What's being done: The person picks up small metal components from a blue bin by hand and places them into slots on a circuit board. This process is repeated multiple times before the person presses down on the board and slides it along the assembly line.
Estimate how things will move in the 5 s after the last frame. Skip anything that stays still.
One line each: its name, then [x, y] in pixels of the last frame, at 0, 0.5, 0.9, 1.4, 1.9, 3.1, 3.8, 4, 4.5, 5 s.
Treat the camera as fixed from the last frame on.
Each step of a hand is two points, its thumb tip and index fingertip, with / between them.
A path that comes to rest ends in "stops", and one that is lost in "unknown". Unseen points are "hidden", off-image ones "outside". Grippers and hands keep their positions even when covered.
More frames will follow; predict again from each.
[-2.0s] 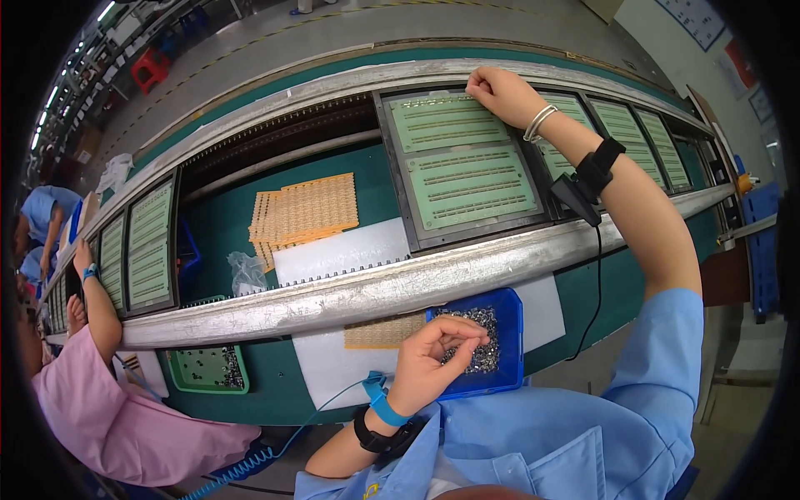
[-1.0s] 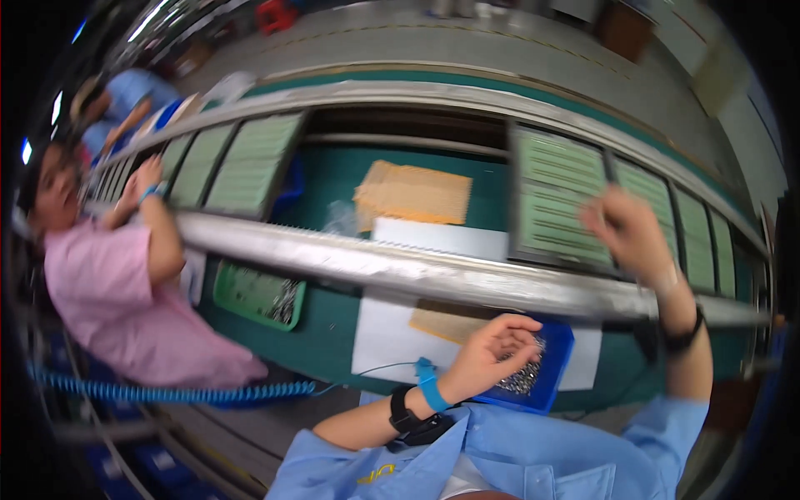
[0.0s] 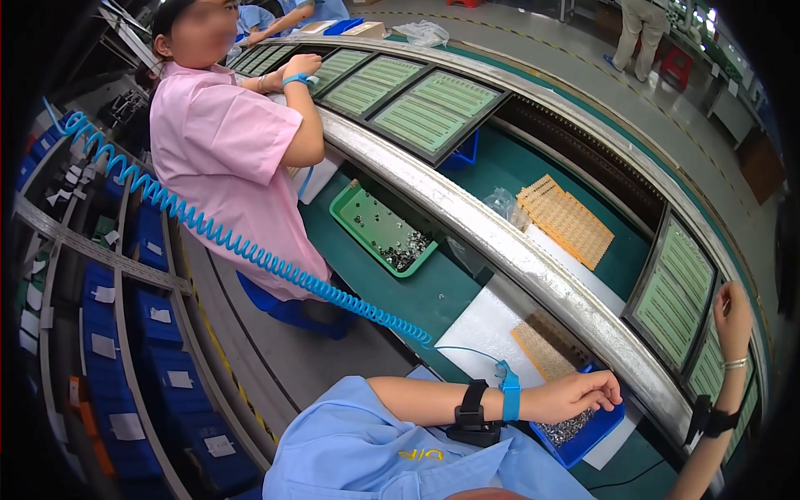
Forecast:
left hand: [602, 397]/[613, 398] [590, 407]/[600, 409] [584, 406]/[602, 411] [587, 415]/[599, 415] [605, 398]/[615, 386] [580, 424]/[582, 415] [578, 430]/[580, 425] [576, 428]/[578, 423] [574, 430]/[578, 427] [581, 433]/[584, 427]
right hand: [723, 300]/[726, 298] [715, 274]/[719, 273] [710, 274]/[712, 275] [706, 261]/[709, 260] [661, 359]/[665, 356] [706, 315]/[708, 314] [710, 275]/[714, 273] [705, 264]/[709, 261] stops

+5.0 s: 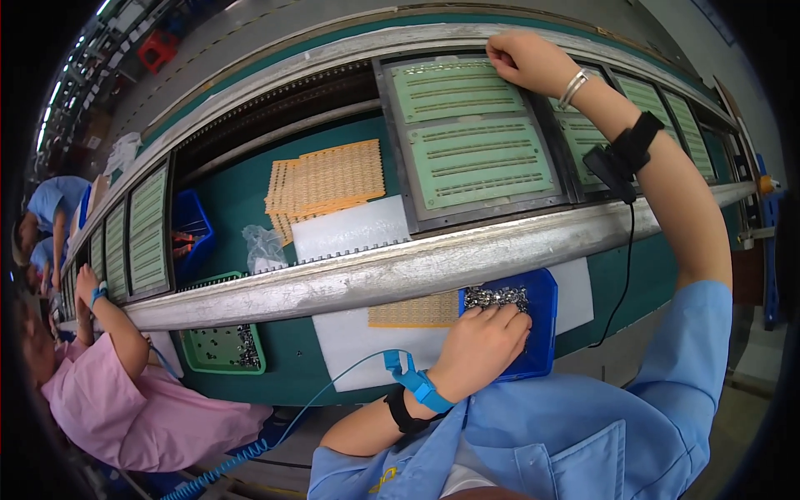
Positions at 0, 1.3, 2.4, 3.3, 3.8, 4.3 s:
left hand: [525, 335]/[522, 330] [508, 314]/[511, 306] [524, 336]/[523, 324] [516, 311]/[515, 304] stops
right hand: [493, 60]/[496, 55] [507, 229]/[503, 227] [407, 79]/[411, 69] [529, 307]/[517, 301] [529, 298]/[521, 297] [534, 302]/[540, 297]

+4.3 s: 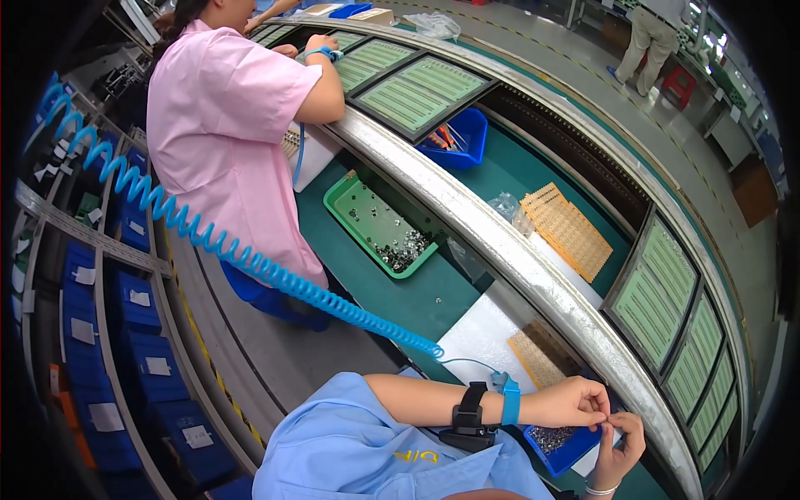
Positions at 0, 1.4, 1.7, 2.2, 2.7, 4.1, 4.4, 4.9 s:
left hand: [603, 419]/[602, 416] [594, 421]/[607, 406] [595, 418]/[613, 400] [582, 423]/[600, 418] [575, 431]/[587, 427] [570, 422]/[583, 400] [576, 415]/[586, 380] [584, 410]/[590, 376]
right hand: [606, 423]/[613, 422] [597, 424]/[606, 413] [603, 424]/[609, 408] [639, 397]/[642, 389] [660, 236]/[659, 235] [649, 292]/[649, 283] [596, 425]/[599, 417] [608, 404]/[616, 398]

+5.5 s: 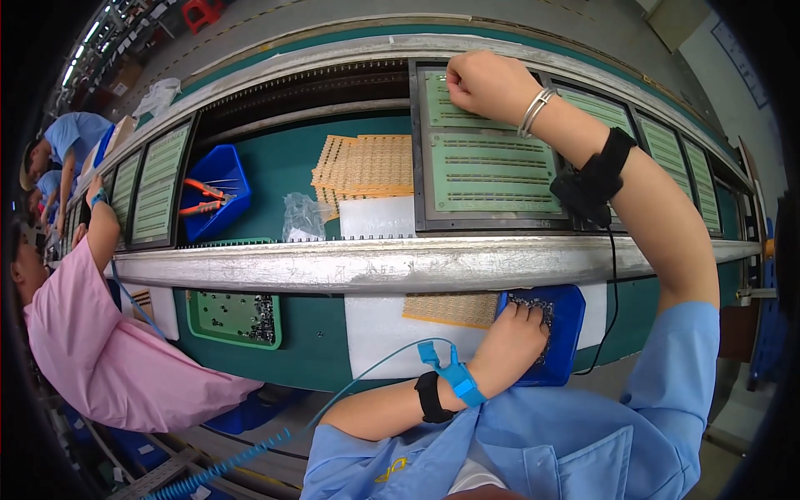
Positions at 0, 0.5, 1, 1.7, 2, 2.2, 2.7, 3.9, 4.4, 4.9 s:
black carrier with green circuit boards: [488, 141] [488, 141] [488, 141] [488, 141] [488, 141] [488, 141] [488, 141] [488, 141] [462, 135] [391, 136]
left hand: [532, 337]/[532, 331] [548, 345]/[552, 336] [541, 322]/[549, 305] [536, 334]/[544, 323] [542, 331]/[551, 321] [543, 336]/[549, 325] [548, 343]/[557, 334] [558, 345]/[565, 335] [557, 336]/[562, 325] [554, 334]/[561, 322]
right hand: [455, 85]/[462, 83] [488, 100]/[497, 97] [559, 326]/[560, 307] [558, 336]/[559, 329] [571, 314]/[573, 310] [538, 175]/[539, 168] [444, 87]/[452, 84] [504, 170]/[508, 159] [544, 227]/[535, 213] [463, 217]/[452, 207]

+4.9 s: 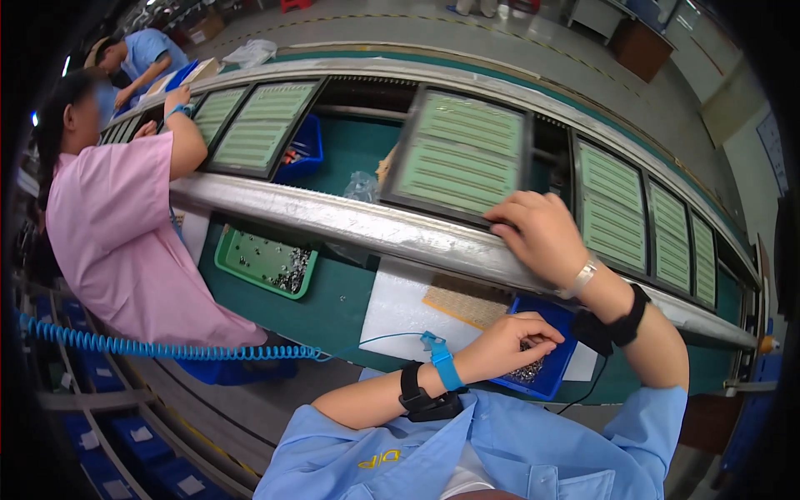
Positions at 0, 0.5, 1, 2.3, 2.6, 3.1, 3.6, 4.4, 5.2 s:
black carrier with green circuit boards: [461, 152] [395, 143] stops
left hand: [552, 350]/[560, 341] [546, 347]/[554, 337] [535, 346]/[545, 334] [541, 357]/[552, 348] [540, 357]/[550, 349] [532, 336]/[537, 326] [542, 324]/[542, 307] [533, 353]/[537, 346] [543, 360]/[550, 352]
right hand: [501, 227]/[495, 218] [523, 300]/[514, 288] [548, 354]/[553, 343] [583, 146]/[586, 149] [581, 149]/[586, 148] [589, 223]/[594, 220] [550, 326]/[555, 320] [635, 199]/[638, 194] [590, 156]/[593, 154]

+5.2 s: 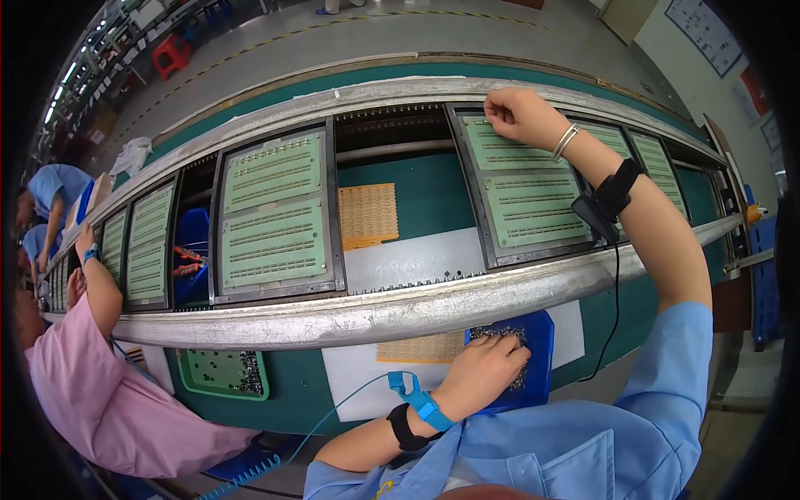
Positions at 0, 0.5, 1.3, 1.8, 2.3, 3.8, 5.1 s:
left hand: [520, 363]/[524, 353] [520, 360]/[526, 349] [509, 353]/[504, 342] [514, 351]/[518, 339] [516, 361]/[525, 346] [509, 371]/[520, 363] [487, 346]/[491, 336]
right hand: [494, 121]/[496, 117] [517, 152]/[516, 147] [524, 347]/[527, 340] [552, 298]/[556, 292] [538, 204]/[543, 197] [503, 114]/[508, 112] [503, 348]/[502, 344]

